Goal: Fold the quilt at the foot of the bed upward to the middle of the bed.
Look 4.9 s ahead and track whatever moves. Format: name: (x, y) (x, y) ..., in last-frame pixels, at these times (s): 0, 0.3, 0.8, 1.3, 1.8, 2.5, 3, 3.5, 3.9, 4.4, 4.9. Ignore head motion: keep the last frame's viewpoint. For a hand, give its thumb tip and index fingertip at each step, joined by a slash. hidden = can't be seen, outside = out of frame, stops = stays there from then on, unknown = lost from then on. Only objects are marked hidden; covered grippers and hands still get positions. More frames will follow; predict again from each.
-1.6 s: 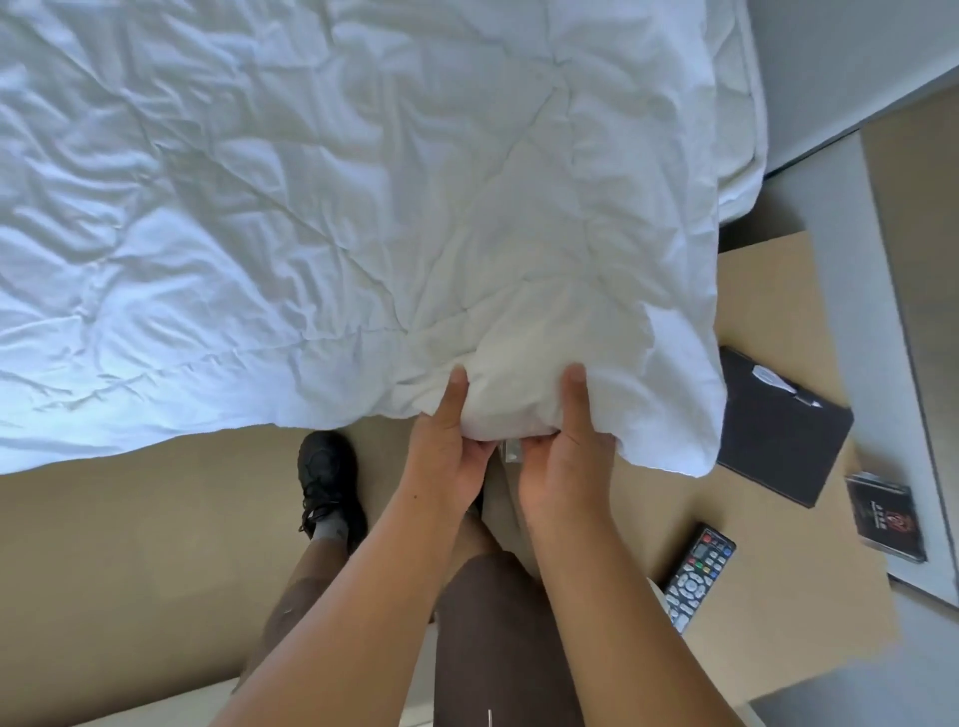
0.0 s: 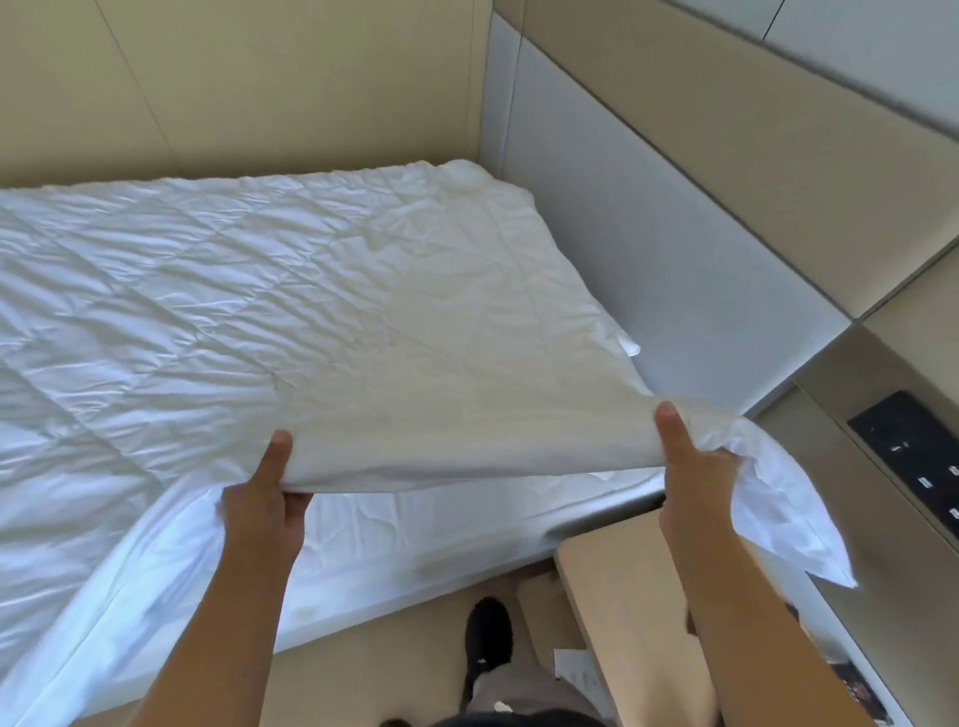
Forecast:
white quilt: (300, 330) (291, 285) (315, 229) (330, 237) (375, 251) (455, 249) (475, 249) (481, 244) (470, 263) (430, 285) (117, 412)
left hand: (294, 432)/(287, 432) (304, 344)/(298, 358) (305, 208)/(296, 243) (325, 223)/(318, 239) (358, 271)/(355, 289) (516, 242)/(505, 220) (523, 233)/(502, 236) (531, 203)/(508, 198) (516, 243)/(502, 218) (433, 344)/(419, 320) (419, 332)/(400, 320)
right hand: (671, 397)/(685, 406) (621, 300)/(639, 310) (553, 197)/(558, 220) (490, 208)/(502, 229) (479, 231)/(483, 244) (581, 316)/(612, 318) (593, 311)/(590, 333) (629, 301)/(637, 312) (603, 317)/(621, 328) (504, 325)/(527, 304) (482, 324)/(497, 306)

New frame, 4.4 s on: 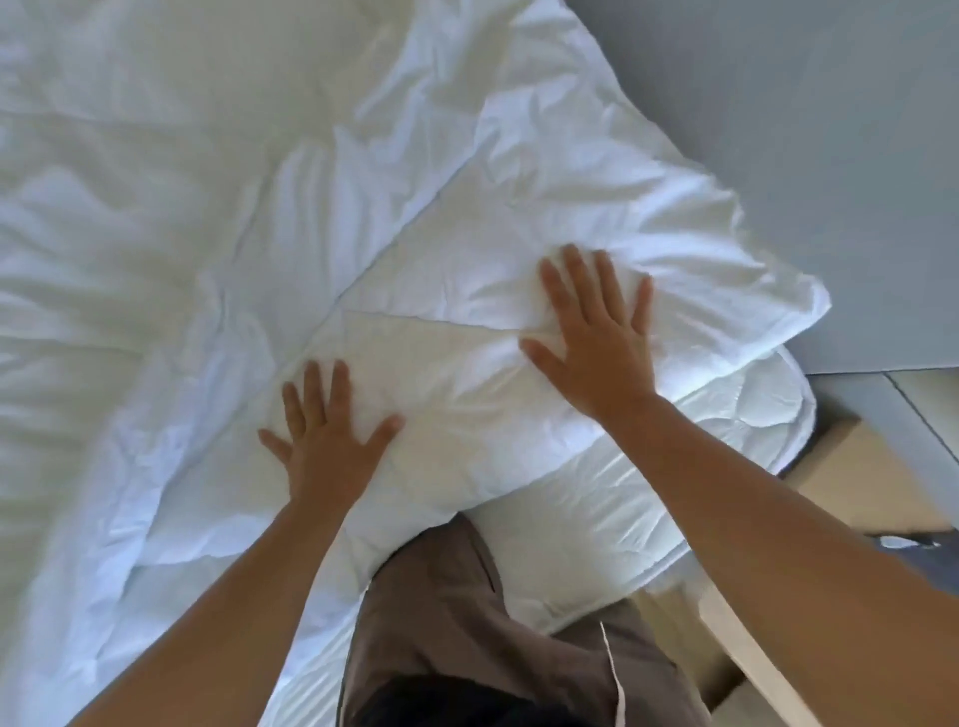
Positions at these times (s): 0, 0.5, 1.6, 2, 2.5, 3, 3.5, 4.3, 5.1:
white quilt: (315, 285) outside outside outside outside outside outside outside outside
left hand: (397, 415)/(335, 362) (374, 458)/(311, 423) outside outside outside outside outside unknown
right hand: (528, 341)/(555, 266) (495, 383)/(501, 311) outside outside outside outside outside unknown

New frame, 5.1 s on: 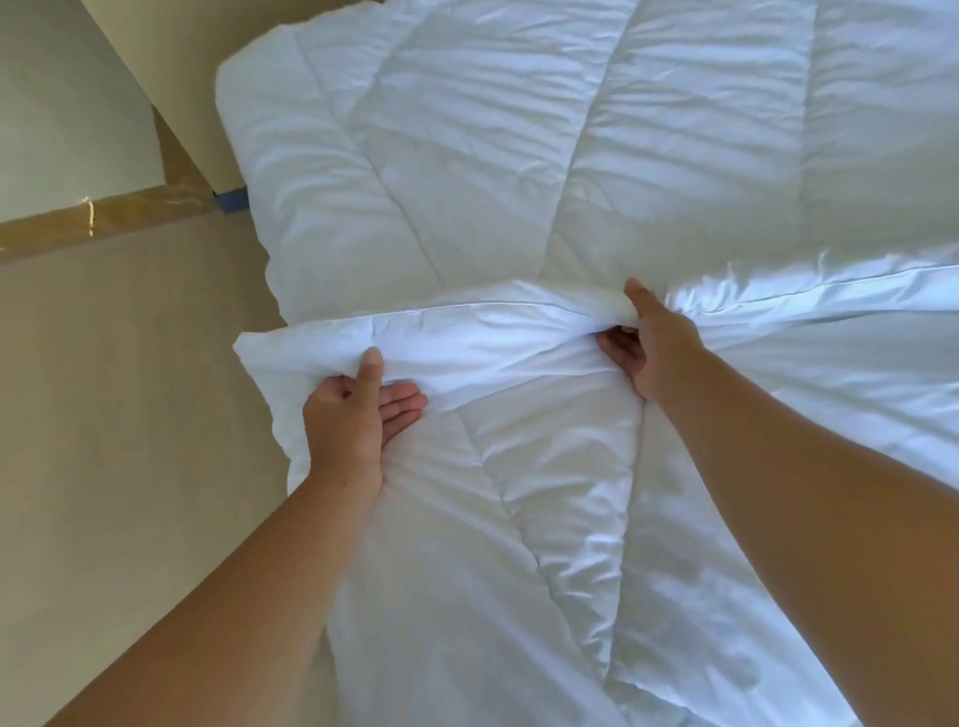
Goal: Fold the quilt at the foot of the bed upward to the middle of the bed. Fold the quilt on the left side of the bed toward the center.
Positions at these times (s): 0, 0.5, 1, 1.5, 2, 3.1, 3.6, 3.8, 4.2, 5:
white quilt: (614, 315) (622, 303) (690, 217) (690, 217) (690, 217) (690, 217) (756, 235) (728, 232) (728, 241) (414, 250)
left hand: (377, 349)/(390, 375) (505, 474)/(490, 402) (621, 502)/(574, 431) unknown
right hand: (616, 279)/(618, 301) (540, 528)/(578, 448) (773, 552)/(809, 437) unknown

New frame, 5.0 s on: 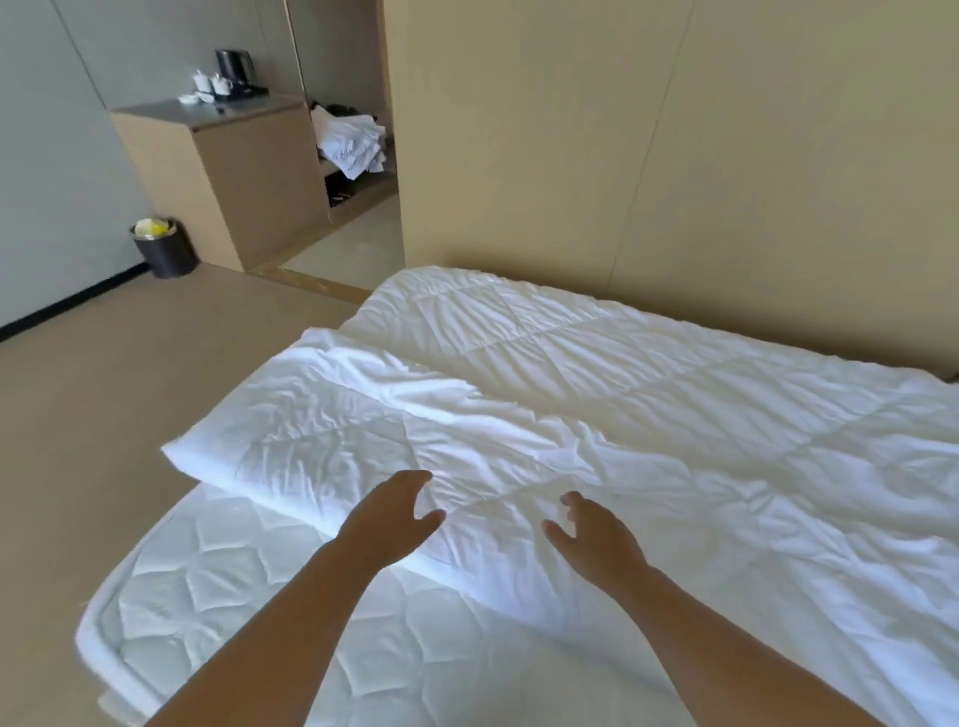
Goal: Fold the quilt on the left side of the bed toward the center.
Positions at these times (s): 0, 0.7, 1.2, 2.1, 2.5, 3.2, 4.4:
white quilt: (614, 442) (614, 442) (614, 442) (614, 442) (614, 442) (454, 266) (391, 164)
left hand: (442, 509)/(429, 466) outside outside (183, 219)/(203, 216) (302, 210)/(317, 211) (430, 274)/(430, 284) (404, 157)/(414, 177)
right hand: (545, 521)/(562, 496) outside outside (212, 231)/(245, 243) (329, 231)/(352, 246) (435, 280)/(458, 282) (399, 161)/(418, 188)

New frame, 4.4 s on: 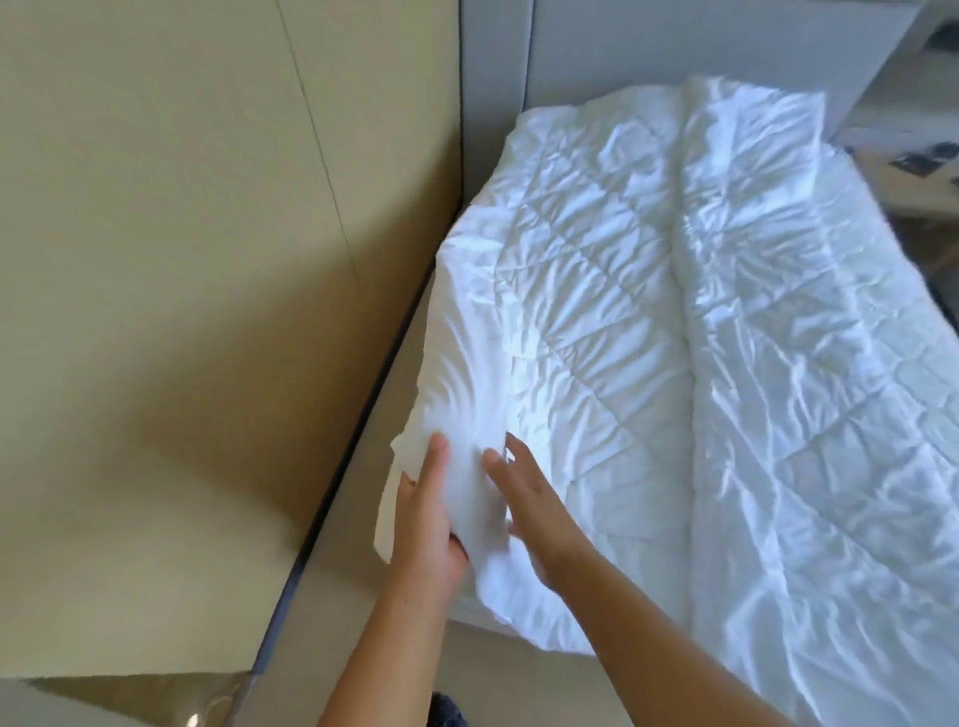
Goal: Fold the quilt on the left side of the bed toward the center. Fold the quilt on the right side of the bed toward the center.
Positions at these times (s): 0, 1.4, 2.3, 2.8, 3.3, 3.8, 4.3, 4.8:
white quilt: (674, 390) (773, 391) (739, 503) (725, 371) (730, 283) stops
left hand: (453, 435)/(462, 430) outside outside outside (771, 654)/(735, 612) (269, 657)/(265, 599) (304, 365)/(312, 337) (427, 237)/(437, 225)
right hand: (484, 443)/(490, 425) outside outside outside (865, 627)/(850, 597) (416, 551)/(431, 492) (425, 370)/(452, 339) (500, 287)/(529, 279)

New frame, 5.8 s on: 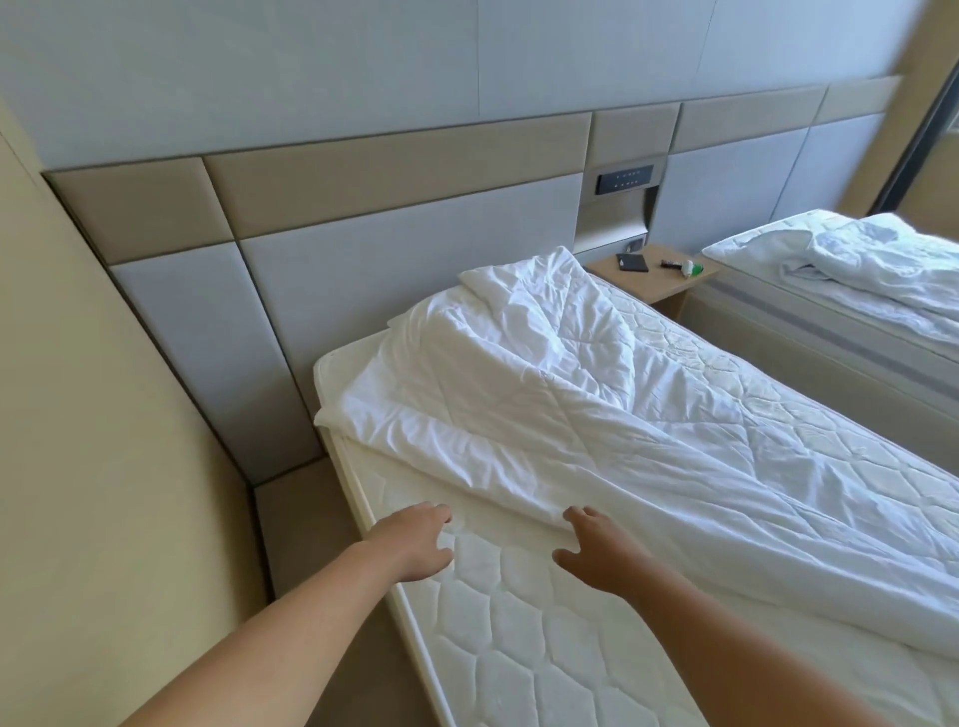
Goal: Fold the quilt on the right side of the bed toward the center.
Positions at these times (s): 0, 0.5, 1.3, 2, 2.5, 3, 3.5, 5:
white quilt: (629, 435) (629, 435) (467, 365) (448, 305) (454, 245) (546, 258) (561, 318) (574, 358)
left hand: (450, 546)/(448, 512) (388, 442)/(389, 425) (346, 402)/(341, 419) (351, 313)/(359, 316) (398, 178)/(409, 182) (523, 181)/(518, 179) (556, 280)/(554, 269) (551, 345)/(560, 334)
right hand: (552, 549)/(564, 514) (452, 447)/(464, 427) (418, 429)/(415, 457) (449, 342)/(453, 352) (508, 237)/(511, 241) (603, 244)/(603, 249) (585, 306)/(603, 312) (591, 390)/(618, 387)

